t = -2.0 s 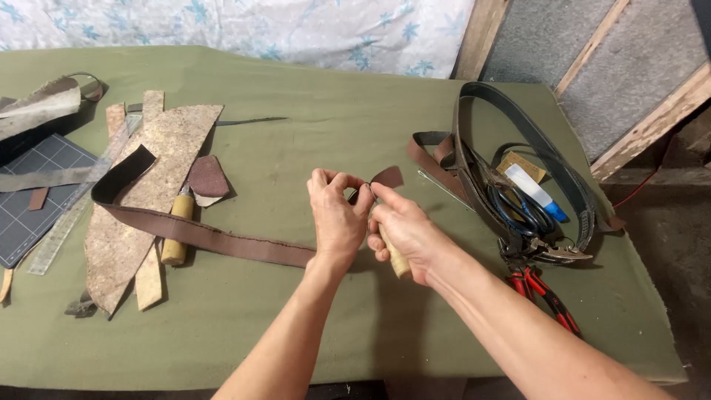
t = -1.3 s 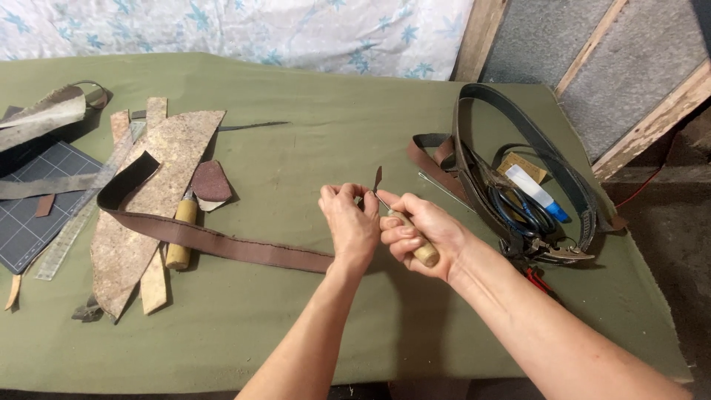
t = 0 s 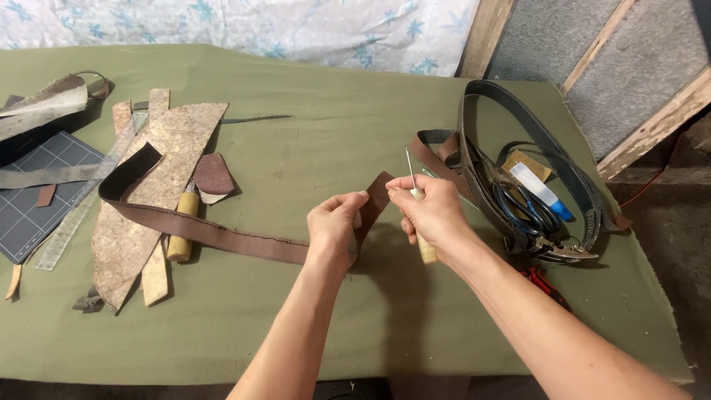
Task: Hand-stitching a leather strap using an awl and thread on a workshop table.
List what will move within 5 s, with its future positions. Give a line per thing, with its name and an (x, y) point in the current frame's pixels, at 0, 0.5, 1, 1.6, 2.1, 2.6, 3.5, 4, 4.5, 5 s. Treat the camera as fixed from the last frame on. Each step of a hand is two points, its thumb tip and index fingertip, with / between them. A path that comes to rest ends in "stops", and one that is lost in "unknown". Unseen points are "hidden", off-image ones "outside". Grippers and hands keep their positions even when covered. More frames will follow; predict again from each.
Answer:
awl with pale wooden handle: (422, 224) (423, 221) (421, 229) (425, 225) (427, 226) (429, 230) (463, 265) stops
black stitching thread: hidden hidden hidden hidden hidden hidden (363, 178) (372, 222) (374, 194) (376, 190)
left hand: (365, 195)/(362, 200) (382, 204)/(383, 204) (379, 205)/(380, 208) (376, 207)/(378, 206) (375, 202)/(375, 203) (375, 206)/(375, 207) (360, 192)/(357, 199) (367, 196)/(358, 206) (368, 195)/(373, 195) (369, 193)/(368, 192)
right hand: (390, 192)/(391, 184) (396, 200)/(392, 201) (394, 195)/(400, 194) (393, 205)/(390, 206) (388, 182)/(399, 194) (399, 191)/(403, 193) (382, 171)/(376, 165) (375, 183)/(369, 181) (384, 187)/(387, 192) (390, 183)/(394, 184)

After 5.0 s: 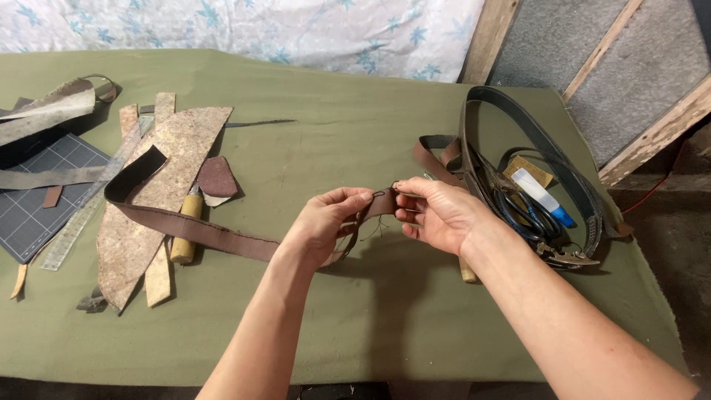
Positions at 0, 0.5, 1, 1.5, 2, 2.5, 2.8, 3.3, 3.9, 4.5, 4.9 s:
left hand: (372, 197)/(371, 196) (365, 193)/(366, 197) (374, 193)/(375, 204) (366, 189)/(365, 197) (380, 201)/(379, 210) (379, 189)/(373, 201) (375, 205)/(369, 209) (379, 208)/(373, 211) stops
right hand: (393, 187)/(397, 189) (390, 196)/(394, 195) (386, 195)/(391, 198) (396, 192)/(395, 190) (391, 201)/(391, 200) (387, 204)/(384, 205) (387, 205)/(376, 202) (389, 196)/(385, 201) (386, 197)/(390, 205) (391, 201)/(390, 205) (396, 197)/(385, 186)

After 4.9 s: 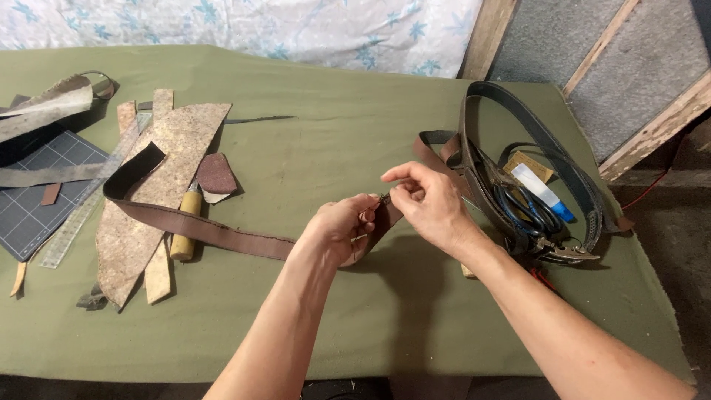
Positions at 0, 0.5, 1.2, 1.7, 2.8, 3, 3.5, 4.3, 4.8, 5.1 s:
right hand: (396, 194)/(385, 183) (389, 200)/(388, 200) (391, 196)/(391, 198) (389, 200)/(389, 201) (391, 196)/(386, 196) (381, 196)/(378, 194) (387, 194)/(385, 197) (387, 192)/(388, 194) (385, 199)/(382, 196) (388, 191)/(389, 191)

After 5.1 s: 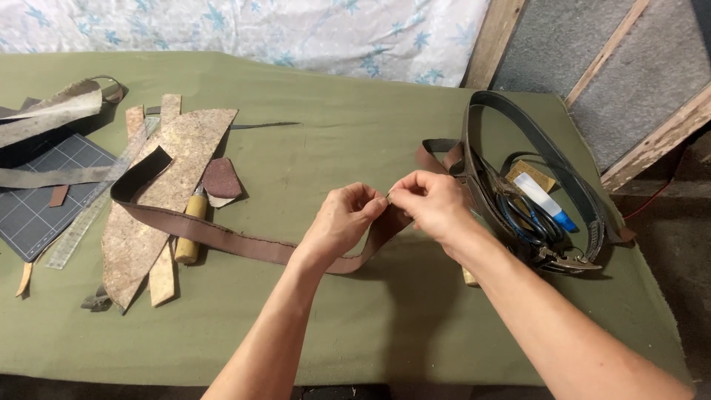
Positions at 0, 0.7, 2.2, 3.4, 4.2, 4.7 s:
black stitching thread: (387, 198) (393, 198) (406, 204) (372, 201) (379, 200) (372, 197)
left hand: (383, 205)/(382, 209) (379, 208)/(380, 211) (377, 205)/(377, 210) (363, 212)/(372, 218) (359, 199)/(363, 206) (341, 181)/(347, 187)
right hand: (392, 198)/(393, 198) (408, 199)/(406, 197) (427, 195)/(445, 179) (385, 193)/(383, 197) (390, 195)/(392, 203) (395, 191)/(392, 200)

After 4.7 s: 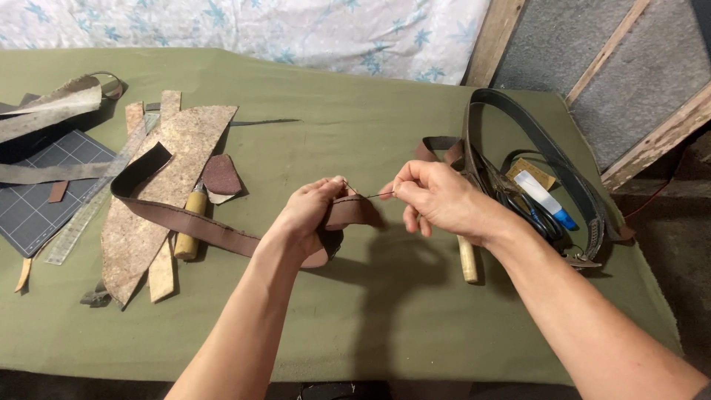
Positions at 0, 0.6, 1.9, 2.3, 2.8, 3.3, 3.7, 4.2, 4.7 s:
brown leather strap with stitched edge: (240, 242) (240, 243) (238, 243) (238, 243) (234, 241) (253, 217) (250, 182) (232, 130) (261, 175)
black stitching thread: (372, 196) (375, 196) (355, 181) (351, 180) (384, 201) (388, 222) (402, 216) (413, 218) (399, 217)
left hand: (342, 180)/(347, 186) (329, 180)/(333, 193) (328, 160)/(327, 161) (359, 192)/(345, 158) (351, 224)/(338, 175) (263, 217)/(264, 206) (214, 173)/(222, 179) (153, 97)/(137, 92) (356, 232)/(351, 257)
right hand: (395, 189)/(393, 199) (387, 192)/(388, 198) (381, 191)/(377, 194) (381, 181)/(383, 201) (411, 202)/(411, 205) (432, 197)/(432, 199) (451, 184)/(450, 192) (423, 189)/(425, 193) (388, 231)/(390, 234)

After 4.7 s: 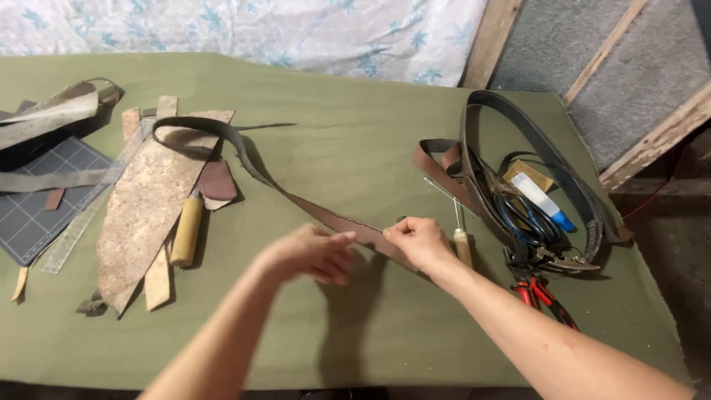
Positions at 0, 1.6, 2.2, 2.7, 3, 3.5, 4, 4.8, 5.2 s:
brown leather strap with stitched edge: (261, 178) (244, 143) (268, 186) stops
black stitching thread: (400, 220) (413, 222) (411, 223) (411, 221) (412, 220) (412, 222) (416, 223) (408, 208) (408, 209)
right hand: (388, 234)/(391, 236) (417, 232)/(420, 240) (421, 234)/(420, 238) (422, 233)/(424, 234) (421, 230)/(424, 231) (418, 231)/(422, 231) (417, 228)/(422, 227) (412, 210)/(418, 212) (413, 213)/(414, 216)

